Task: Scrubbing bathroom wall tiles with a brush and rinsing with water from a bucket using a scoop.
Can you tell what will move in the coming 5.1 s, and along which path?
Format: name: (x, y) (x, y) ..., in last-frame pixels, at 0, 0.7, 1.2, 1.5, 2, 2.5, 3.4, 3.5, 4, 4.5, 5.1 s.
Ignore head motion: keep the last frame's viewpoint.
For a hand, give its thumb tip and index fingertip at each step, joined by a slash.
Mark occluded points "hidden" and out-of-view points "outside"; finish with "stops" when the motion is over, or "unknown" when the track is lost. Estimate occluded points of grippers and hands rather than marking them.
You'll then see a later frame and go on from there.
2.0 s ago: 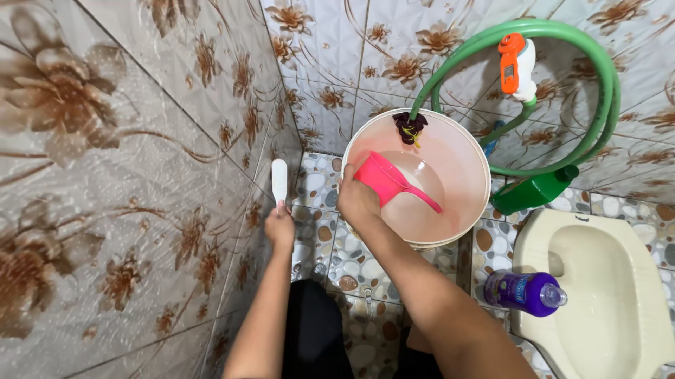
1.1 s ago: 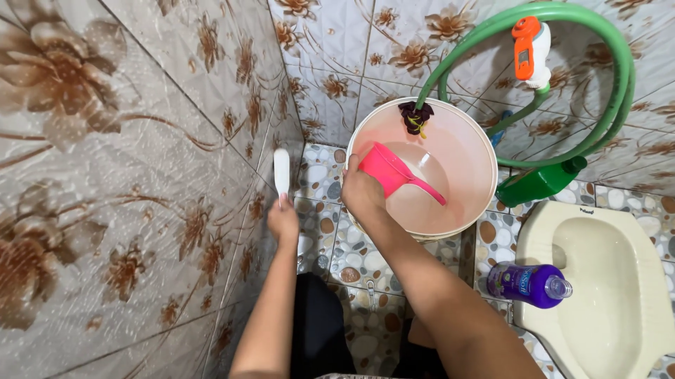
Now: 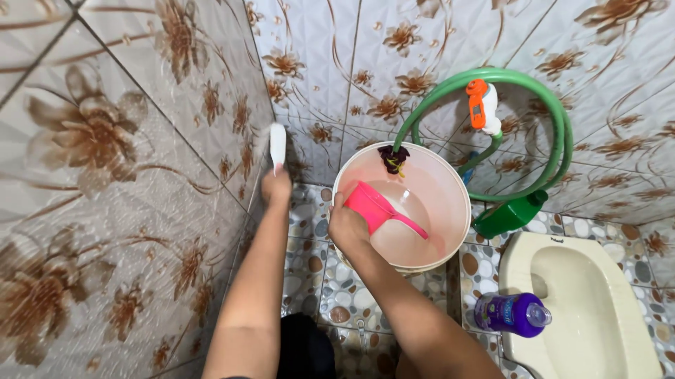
white scrub brush: (277, 147) (278, 194) (278, 206) (275, 215) (271, 224) (265, 214) (259, 227) (264, 234) (261, 239) (260, 238) (260, 227)
left hand: (280, 163)/(281, 175) (279, 208)/(286, 221) (283, 225)/(287, 234) (278, 232)/(285, 242) (271, 240)/(271, 250) (266, 234)/(267, 243) (260, 251)/(262, 258) (264, 257)/(264, 262) (261, 259)/(260, 265) (258, 256)/(257, 262) (265, 249)/(273, 254)
right hand: (330, 207)/(339, 205) (329, 205)/(339, 202) (335, 204)/(344, 203) (333, 207)/(342, 203) (334, 207)/(339, 203) (339, 212)/(343, 205) (344, 213)/(347, 204) (345, 213)/(348, 204) (341, 211)/(347, 203) (340, 213)/(347, 205) (334, 222)/(336, 205)

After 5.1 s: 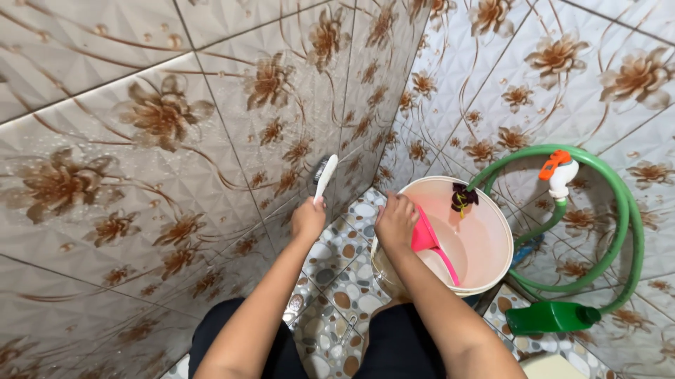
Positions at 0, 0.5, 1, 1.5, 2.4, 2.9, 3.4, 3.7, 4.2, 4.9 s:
white scrub brush: (325, 179) (325, 171) (322, 159) (334, 139) (312, 113) (320, 95) (351, 76) (334, 70) (341, 63) (302, 104)
left hand: (319, 196)/(320, 205) (318, 204)/(317, 203) (295, 238)/(289, 235) (291, 245)/(284, 243) (303, 231)/(301, 227) (310, 233)/(309, 227) (312, 235)/(310, 228) (312, 237)/(310, 229) (310, 236)/(307, 228) (288, 252)/(283, 249)
right hand: (381, 203)/(391, 191) (324, 181)/(325, 175) (323, 162)/(331, 159) (333, 142)/(339, 141) (310, 128)/(318, 120) (318, 108)/(329, 100) (345, 86)/(354, 83) (328, 81)/(341, 71) (332, 82)/(341, 78) (302, 124)/(309, 111)

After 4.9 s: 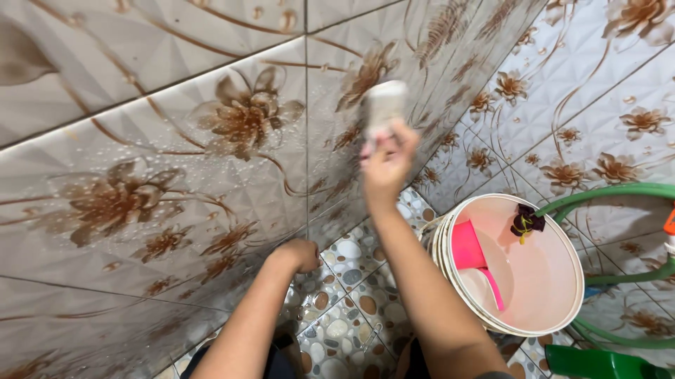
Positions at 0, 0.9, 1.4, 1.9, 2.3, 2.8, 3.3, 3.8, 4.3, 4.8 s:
white scrub brush: (384, 113) (379, 166) (345, 193) (345, 207) (344, 212) (350, 225) (353, 222) (361, 220) (343, 241) (384, 201)
left hand: (321, 264)/(315, 259) (325, 273)/(312, 268) (312, 273)/(311, 271) (310, 277)/(310, 274) (312, 277)/(311, 276) (314, 276)/(315, 273) (314, 278)/(315, 277) (313, 280)/(313, 276) (332, 256)/(326, 260) (358, 230)/(361, 223)
right hand: (379, 136)/(392, 122) (374, 175)/(382, 170) (349, 200)/(358, 195) (344, 213)/(350, 209) (343, 215)/(349, 213) (348, 229)/(348, 229) (356, 223)/(352, 224) (364, 219)/(359, 221) (343, 247)/(338, 247) (382, 206)/(379, 207)

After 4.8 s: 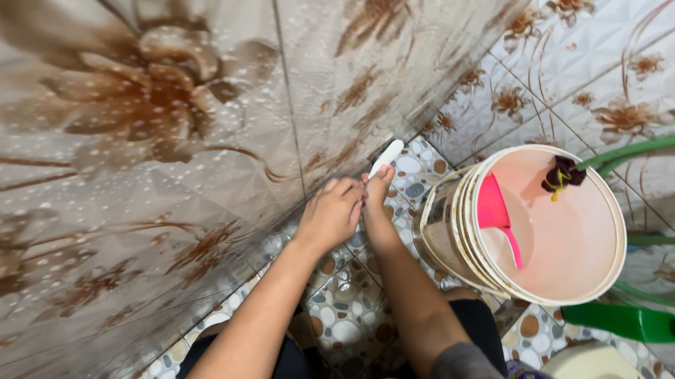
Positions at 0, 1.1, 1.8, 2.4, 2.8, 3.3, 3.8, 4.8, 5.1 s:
white scrub brush: (384, 161) (439, 87) (413, 74) (386, 140) (379, 182) (383, 167) (431, 127) (468, 52) (463, 68)
left hand: (358, 206)/(362, 197) (360, 208)/(364, 200) (307, 187)/(297, 156) (332, 208)/(335, 183) (371, 196)/(371, 189) (380, 186)/(380, 180) (415, 149)/(411, 152) (450, 74)/(435, 86) (448, 88)/(436, 96)
right hand: (382, 166)/(379, 168) (446, 84)/(435, 84) (417, 82)/(413, 78) (389, 152)/(396, 155) (383, 199)/(388, 201) (447, 216)/(457, 221) (433, 208)/(445, 207) stops

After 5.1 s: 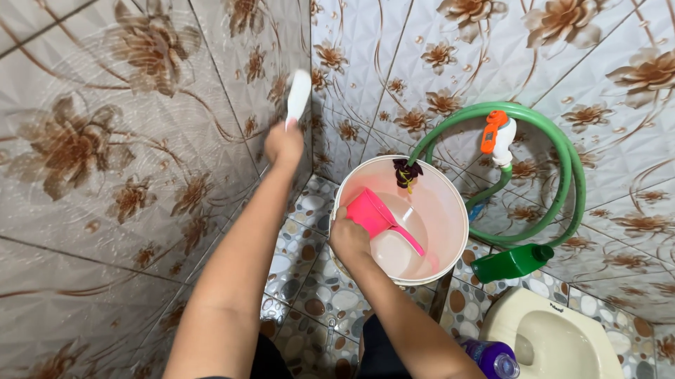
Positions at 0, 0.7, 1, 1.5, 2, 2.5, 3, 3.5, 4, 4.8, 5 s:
white scrub brush: (296, 100) (299, 107) (299, 82) (292, 149) (295, 158) (292, 173) (279, 183) (263, 210) (250, 250) (245, 210) (252, 228)
left hand: (293, 120)/(290, 129) (294, 125)/(288, 133) (295, 110)/(290, 121) (288, 161)/(283, 170) (295, 167)/(290, 178) (289, 184)/(286, 193) (274, 199)/(269, 210) (255, 225)/(252, 233) (248, 263)/(243, 273) (240, 231)/(237, 240) (248, 246)/(243, 252)

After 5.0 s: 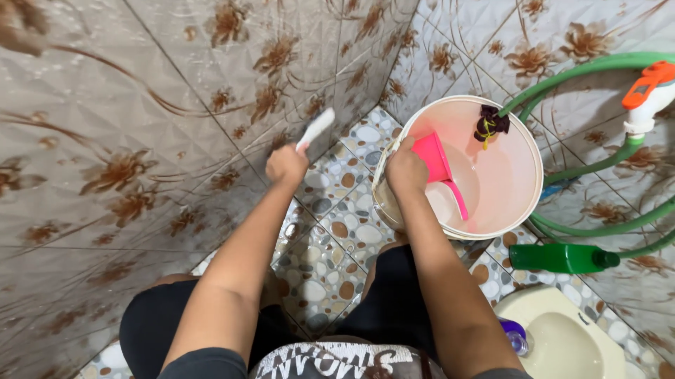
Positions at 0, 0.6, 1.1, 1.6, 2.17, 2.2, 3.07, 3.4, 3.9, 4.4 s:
white scrub brush: (314, 130) (322, 113) (307, 93) (296, 42) (348, 17) (351, 13) outside outside (170, 69) (229, 12)
left hand: (305, 144)/(298, 149) (309, 132)/(303, 140) (299, 128)/(302, 131) (281, 98)/(281, 91) (289, 150)/(288, 150) (291, 155)/(290, 155) (283, 128)/(281, 127) (279, 137)/(278, 135) (284, 179)/(285, 178) (240, 184)/(242, 181)
right hand: (394, 150)/(407, 147) (392, 150)/(405, 148) (388, 134)/(409, 129) (282, 79)/(277, 79) (336, 41)/(324, 49) (346, 34)/(332, 46) (300, 14)/(293, 24) (294, 24)/(286, 26) (214, 85)/(203, 74) (248, 45)/(242, 42)

